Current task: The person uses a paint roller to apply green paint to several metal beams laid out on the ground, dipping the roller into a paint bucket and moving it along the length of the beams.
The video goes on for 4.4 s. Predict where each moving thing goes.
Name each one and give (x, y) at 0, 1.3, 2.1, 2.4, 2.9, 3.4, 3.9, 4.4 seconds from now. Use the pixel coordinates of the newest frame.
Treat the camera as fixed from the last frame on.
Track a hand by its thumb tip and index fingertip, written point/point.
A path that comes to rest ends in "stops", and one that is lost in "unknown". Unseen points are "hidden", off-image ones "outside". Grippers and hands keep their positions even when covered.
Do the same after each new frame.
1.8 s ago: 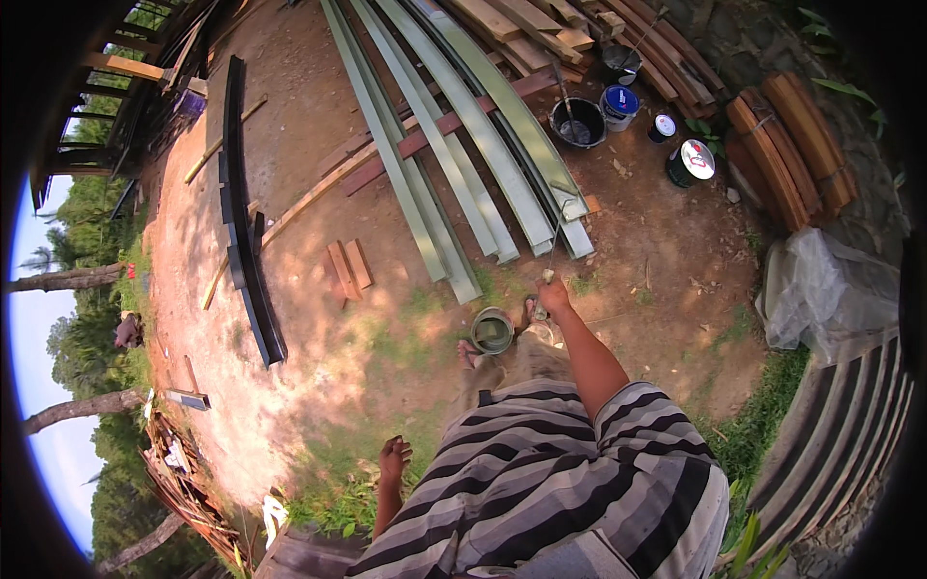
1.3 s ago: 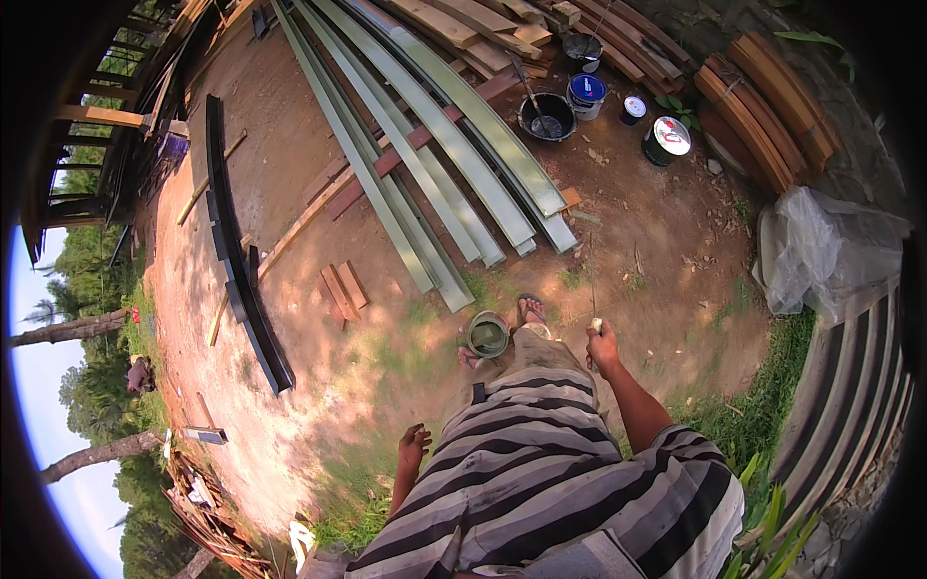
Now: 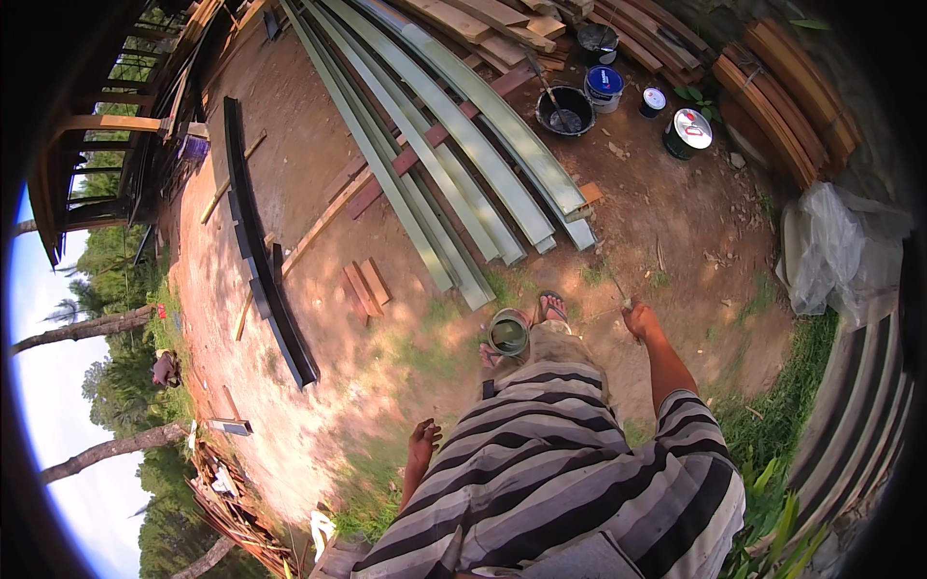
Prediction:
long-handled paint roller: (618, 288) (574, 266) (547, 245) (526, 262) (513, 233) (517, 203) (544, 239) (556, 259)
left hand: (426, 428)/(427, 423) (434, 431)/(435, 427) (428, 424)/(431, 420) (423, 440)/(426, 436) (425, 451)/(429, 447) (437, 454)/(440, 450) (470, 438)/(469, 432) (490, 359)/(487, 359)
right hand: (614, 306)/(620, 301) (572, 310)/(580, 309) (527, 281)/(532, 286) (513, 293)/(521, 294) (507, 259)/(509, 267) (504, 241)/(512, 242) (546, 272)/(553, 273) (562, 325)/(570, 309)

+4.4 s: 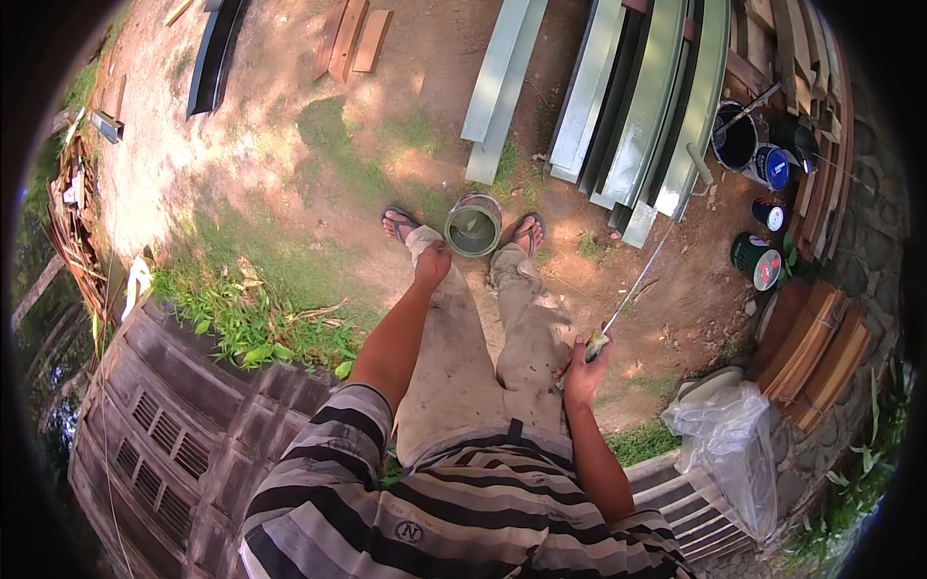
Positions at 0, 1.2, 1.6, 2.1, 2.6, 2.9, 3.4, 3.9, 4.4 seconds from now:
long-handled paint roller: (642, 275) (524, 329) (375, 296) (203, 298) (134, 133) hidden hidden hidden hidden
small bucket of green paint: (472, 227) (428, 218) (332, 216) (238, 222) (196, 150) (169, 73) hidden hidden hidden
left hand: (450, 248)/(444, 240) (438, 238)/(433, 237) (337, 220)/(346, 220) (241, 215)/(244, 213) (177, 162)/(180, 161) (142, 92)/(146, 89) unknown
right hand: (582, 336)/(599, 324) (544, 459)/(559, 425) (453, 431)/(455, 382) (250, 356)/(230, 294) (145, 123)/(157, 119) unknown

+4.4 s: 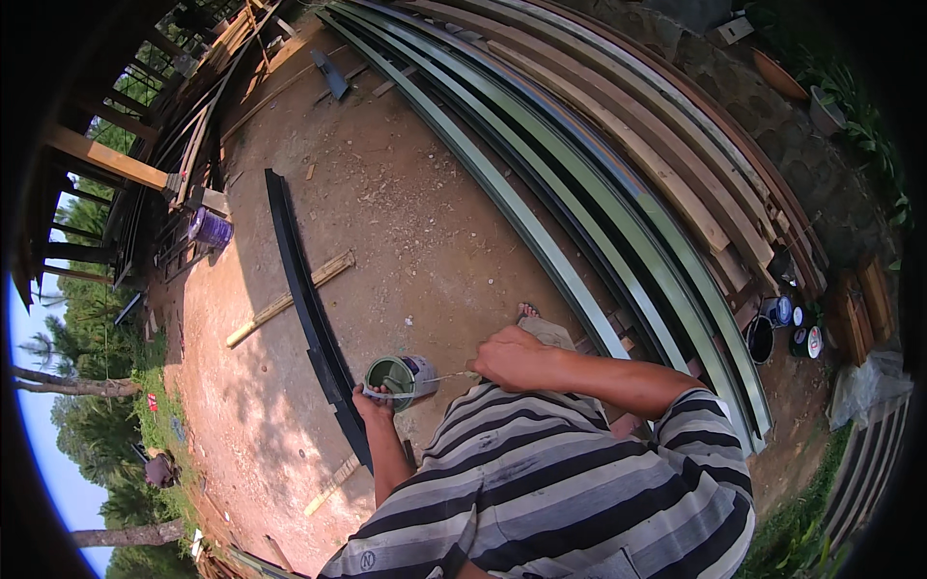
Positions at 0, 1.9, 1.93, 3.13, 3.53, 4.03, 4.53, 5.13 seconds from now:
long-handled paint roller: (440, 378) (384, 114) (384, 112) (470, 54) (525, 43) (546, 41) (577, 46) (617, 145)
small bucket of green paint: (400, 381) (387, 154) (387, 153) (452, 111) (504, 88) (527, 89) (538, 88) (489, 91)
left hand: (356, 385)/(366, 388) (381, 139)/(385, 146) (380, 138)/(385, 145) (446, 82)/(449, 92) (493, 58)/(495, 68) (528, 52)/(529, 62) (536, 50)/(537, 60) (468, 67)/(470, 75)
right hand: (496, 377)/(491, 372) (435, 107)/(426, 103) (435, 105)/(426, 102) (515, 64)/(517, 56) (564, 62)/(567, 55) (572, 62)/(579, 57) (593, 69)/(603, 67) (616, 162)/(625, 165)

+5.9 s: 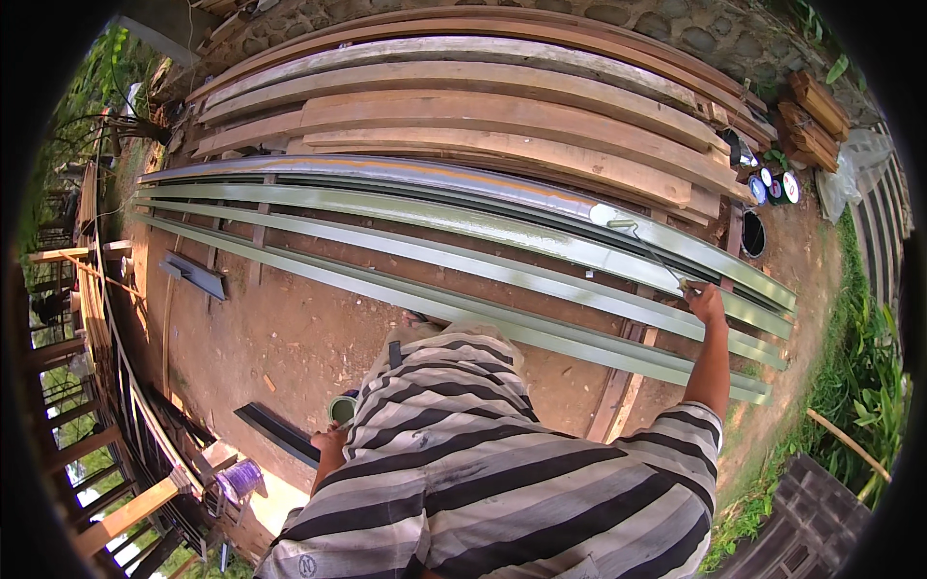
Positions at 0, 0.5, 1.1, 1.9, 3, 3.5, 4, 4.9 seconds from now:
long-handled paint roller: (659, 259) (613, 231) (635, 241) (608, 249) (595, 251) (577, 270) (642, 300) (668, 294)
small bucket of green paint: (345, 410) (356, 423) (358, 426) (355, 389) (401, 342) stops
left hand: (313, 433)/(323, 426) (328, 454)/(337, 445) (331, 460)/(339, 451) (314, 420)/(327, 413) (403, 363)/(403, 368) (460, 388)/(451, 383) stops
right hand: (685, 293)/(689, 282) (655, 263)/(654, 247) (676, 280)/(677, 264) (635, 295)/(640, 280) (627, 310)/(631, 293) (580, 325)/(577, 320) (628, 345)/(623, 345) (650, 350)/(663, 341)

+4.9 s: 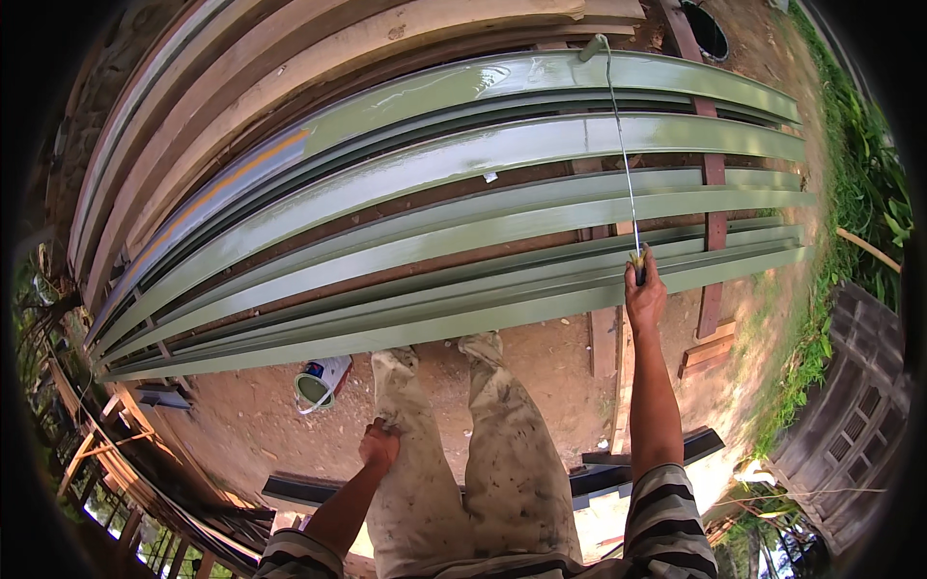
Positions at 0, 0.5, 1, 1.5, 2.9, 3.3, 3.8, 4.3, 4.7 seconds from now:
long-handled paint roller: (624, 159) (531, 155) (515, 147) (416, 161) (192, 238) (274, 205) (228, 223) (411, 163) (407, 174)
left hand: (395, 429)/(381, 420) (400, 435)/(388, 427) (408, 436)/(395, 430) (413, 442)/(399, 429) (372, 435)/(368, 426) (369, 432)/(367, 424) (368, 433)/(365, 425) (383, 432)/(374, 423) (385, 429)/(375, 422)
right hand: (632, 265)/(647, 242) (591, 251)/(596, 223) (583, 247)/(587, 220) (495, 247)/(507, 239) (240, 259)/(243, 247) (325, 268)/(335, 250) (288, 256)/(296, 246) (485, 258)/(500, 248) (491, 248)/(502, 241)

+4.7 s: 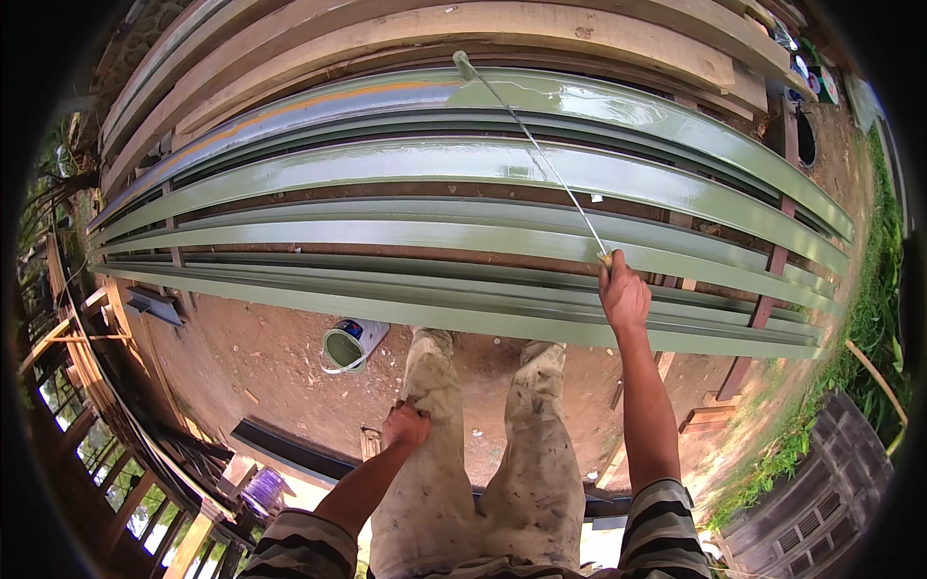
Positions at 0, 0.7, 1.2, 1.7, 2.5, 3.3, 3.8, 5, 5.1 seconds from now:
long-handled paint roller: (550, 168) (744, 245) (635, 233) (639, 234) (287, 190) (310, 177) (245, 185) (686, 175) (705, 181)
left hand: (424, 413)/(412, 402) (427, 410)/(414, 400) (428, 414)/(417, 403) (430, 414)/(420, 404) (424, 414)/(415, 403) (410, 411)/(406, 407) (409, 411)/(402, 402) (463, 412)/(446, 401) (466, 412)/(449, 402)
right hand: (607, 268)/(619, 265) (713, 331)/(717, 335) (623, 342)/(632, 346) (625, 346)/(636, 348) (345, 243)/(353, 232) (363, 246)/(372, 235) (277, 209)/(299, 213) (746, 224)/(750, 244) (766, 234)/(768, 251)

